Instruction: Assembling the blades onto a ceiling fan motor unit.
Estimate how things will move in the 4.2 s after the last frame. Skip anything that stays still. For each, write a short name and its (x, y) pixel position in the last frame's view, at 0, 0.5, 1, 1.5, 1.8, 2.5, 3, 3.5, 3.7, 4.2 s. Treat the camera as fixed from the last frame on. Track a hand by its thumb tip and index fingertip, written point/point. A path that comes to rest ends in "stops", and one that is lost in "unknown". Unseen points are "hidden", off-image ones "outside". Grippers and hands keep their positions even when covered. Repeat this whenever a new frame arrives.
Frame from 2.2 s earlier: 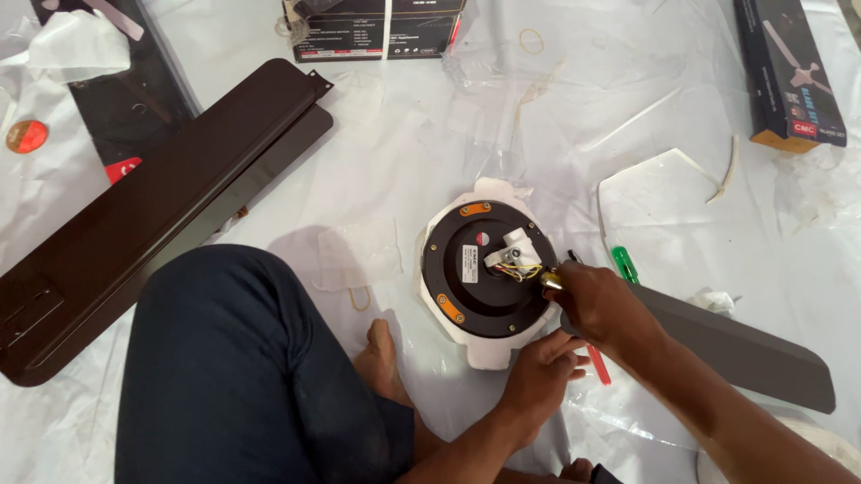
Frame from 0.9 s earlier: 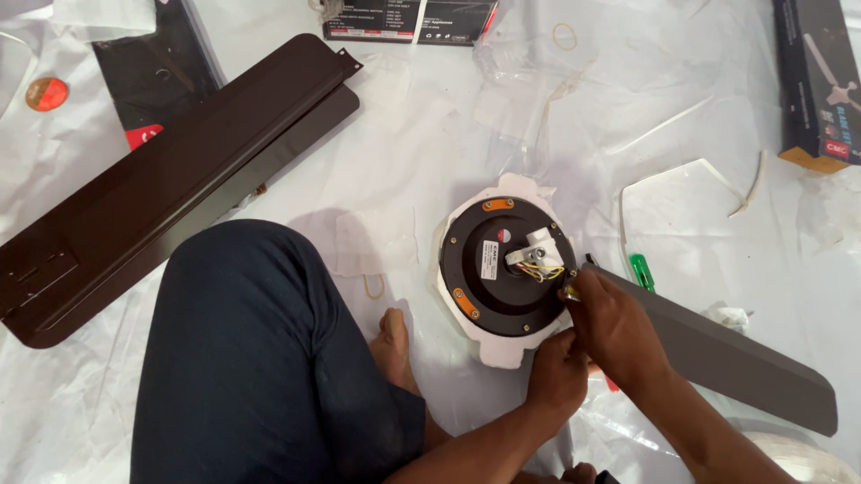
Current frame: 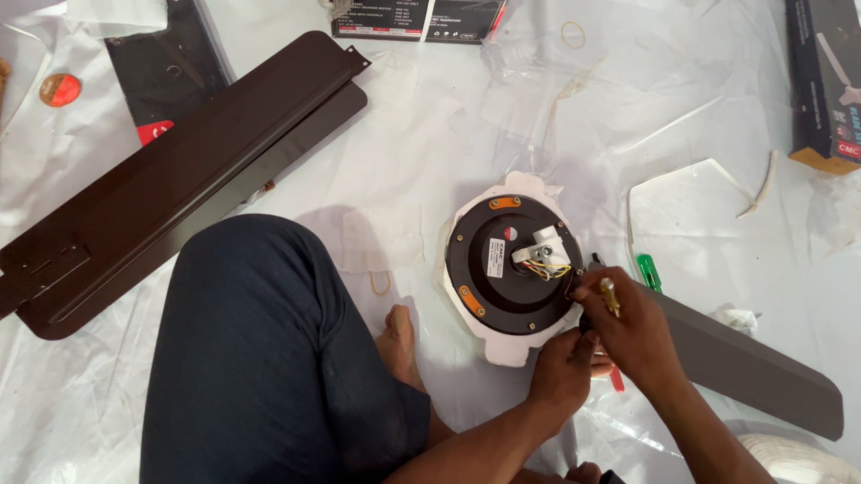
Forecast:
small yellow screwdriver: (608, 294) (577, 293) (570, 279) (573, 275) (572, 286) (580, 276) (574, 277) (582, 286) (576, 288) (569, 282)
right hand: (587, 288)/(589, 291) (585, 304)/(579, 290) (569, 286)/(585, 290) (571, 280)/(583, 296) (572, 287)/(584, 286) (566, 278)/(582, 291) (569, 284)/(589, 288) (572, 291)/(581, 288) stops

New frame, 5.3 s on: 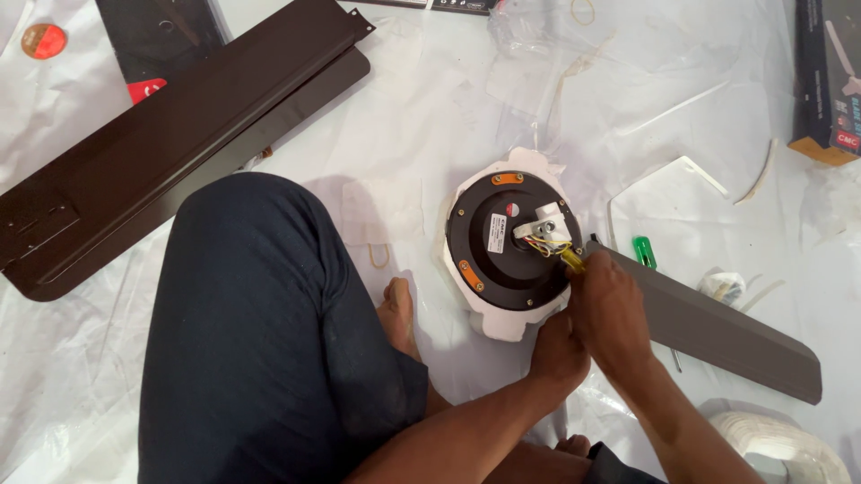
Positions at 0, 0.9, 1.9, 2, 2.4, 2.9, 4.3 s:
black round fan motor on white foam: (514, 241) (514, 241) (522, 245) (523, 243) (523, 239) (528, 246) (537, 238)
dark brown fan blade: (706, 329) (736, 337) stops
small yellow screwdriver: (572, 259) (598, 278) (615, 344) stops
green-handled screwdriver: (644, 254) (644, 254) (644, 254) (644, 254) (644, 254) (624, 241) (692, 283)
left hand: (585, 326)/(591, 330) (547, 387)/(542, 385) (526, 350)/(515, 343) (529, 351)/(520, 342) (532, 344)/(533, 339) (534, 348)/(528, 343) (598, 284)/(589, 290)
right hand: (571, 273)/(588, 280) (584, 281)/(589, 267) (638, 283)/(637, 272) (666, 249)/(676, 238) (733, 215)/(724, 210) (628, 249)/(637, 240) (715, 302)/(733, 258)

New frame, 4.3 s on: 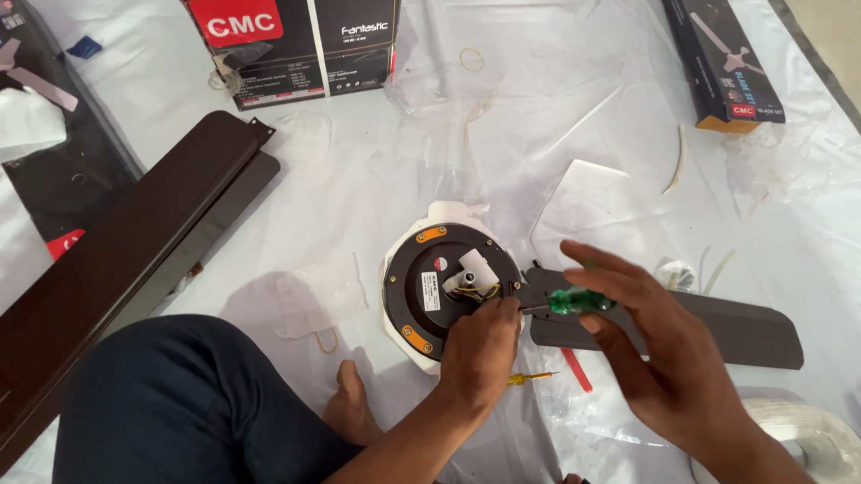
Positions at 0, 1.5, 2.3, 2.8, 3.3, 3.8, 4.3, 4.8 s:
green-handled screwdriver: (570, 301) hidden (627, 268) (598, 271) (588, 288) (571, 278) (552, 294) (556, 300)
left hand: (516, 314)/(512, 321) (634, 293)/(618, 285) (636, 308)/(621, 291) (592, 294)/(590, 260) (414, 228)/(404, 219) (409, 229)/(392, 229) (400, 273)/(402, 229) (394, 287)/(401, 268)
right hand: (581, 319)/(581, 275) (625, 258)/(609, 207) (607, 261)/(584, 212) (604, 270)/(604, 227) (579, 279)/(609, 240) (575, 275)/(595, 247) (578, 300)/(586, 284) (593, 303)/(580, 282)

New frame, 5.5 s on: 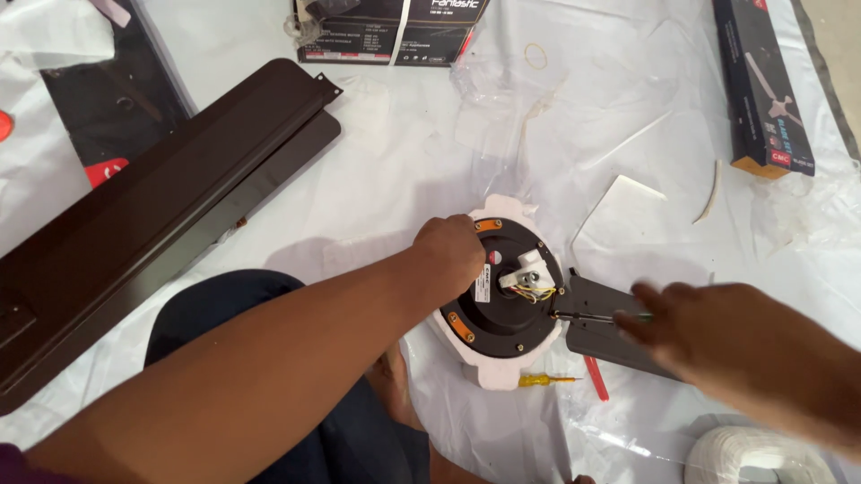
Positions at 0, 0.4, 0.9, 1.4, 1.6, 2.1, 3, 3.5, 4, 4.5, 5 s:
green-handled screwdriver: (626, 319) (642, 321) (647, 307) (638, 314) (637, 315) (636, 304) (634, 308) (651, 295) (641, 299) (639, 299) (660, 303)
left hand: (450, 278)/(456, 268) (443, 279)/(451, 268) (451, 271)/(455, 264) (446, 278)/(457, 246) (446, 280)/(461, 231) (464, 303)/(463, 253) (473, 320)/(456, 261) (469, 326)/(445, 263) stops
right hand: (667, 352)/(643, 323) (646, 343)/(625, 326) (640, 337)/(626, 318) (643, 337)/(623, 317) (695, 340)/(640, 307) (693, 316)/(627, 293) (637, 316)/(641, 327) (678, 313)/(659, 304) (671, 320)/(652, 302) (667, 313)/(648, 307) (668, 322)/(641, 293)

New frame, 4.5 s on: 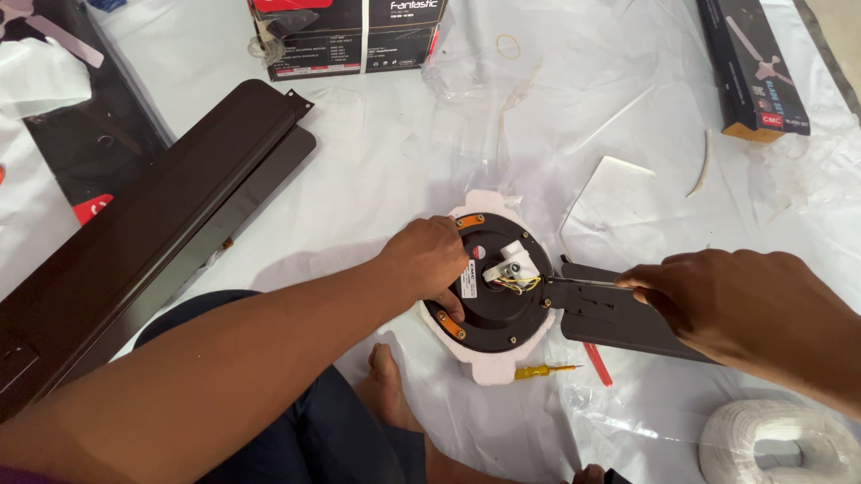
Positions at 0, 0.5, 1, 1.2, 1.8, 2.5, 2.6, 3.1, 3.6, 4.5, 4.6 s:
green-handled screwdriver: (619, 285) (641, 287) (649, 272) (630, 275) (593, 272) (627, 268) (642, 267) (624, 264) (618, 259) (667, 340) (660, 422)
left hand: (453, 328)/(423, 265) (453, 328)/(425, 267) (455, 330)/(426, 265) (454, 330)/(427, 266) (450, 326)/(426, 265) (453, 325)/(429, 266) (452, 325)/(426, 264) (454, 323)/(428, 268) (459, 328)/(426, 270) (464, 320)/(443, 241) (454, 305)/(438, 247)
right hand: (646, 297)/(630, 292) (649, 306)/(622, 279) (644, 274)/(637, 244) (631, 291)/(687, 294) (648, 285)/(642, 257) (629, 278)/(627, 281) (635, 295)/(626, 280) (653, 283)/(630, 273) (669, 297)/(603, 273) (672, 366)/(655, 345) (652, 414)/(629, 387)

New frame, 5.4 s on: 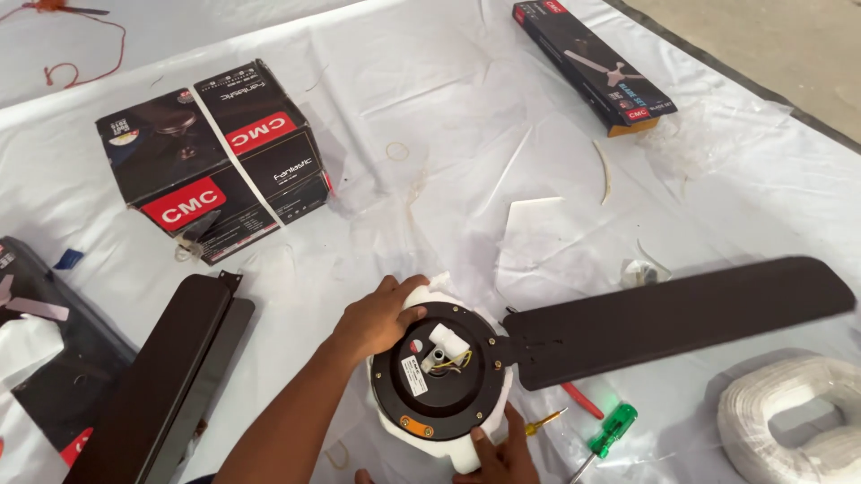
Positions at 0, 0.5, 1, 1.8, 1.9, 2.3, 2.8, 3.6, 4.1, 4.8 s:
black round fan motor on white foam: (437, 370) (474, 351) (476, 330) (473, 334) (470, 336) (470, 329) (463, 327) (466, 329) (469, 331) (503, 325)
dark brown fan blade: (679, 319) (520, 165) (395, 177) stops
green-handled screwdriver: (605, 438) (605, 438) (605, 438) (620, 405) (635, 385) (592, 270) (533, 276) (536, 305) (553, 315) hidden
red-handled pliers: (580, 398) (550, 317) (555, 307) stops
left hand: (424, 310)/(425, 283) (423, 335)/(394, 319) (435, 358)/(390, 354) (438, 363)/(401, 360) (438, 366)/(402, 362) (439, 367)/(402, 368) (438, 368)/(402, 370) (439, 367)/(403, 368) (440, 370)/(403, 368) (550, 352)/(573, 342)
right hand: (467, 420)/(506, 383) (540, 342)/(546, 317) (564, 324)/(562, 313) (616, 422)/(603, 407) (636, 401)/(629, 388) (619, 282)/(626, 258) (580, 291)/(596, 266) (609, 267)/(613, 291) (586, 269)/(597, 304) (563, 346)/(549, 327)

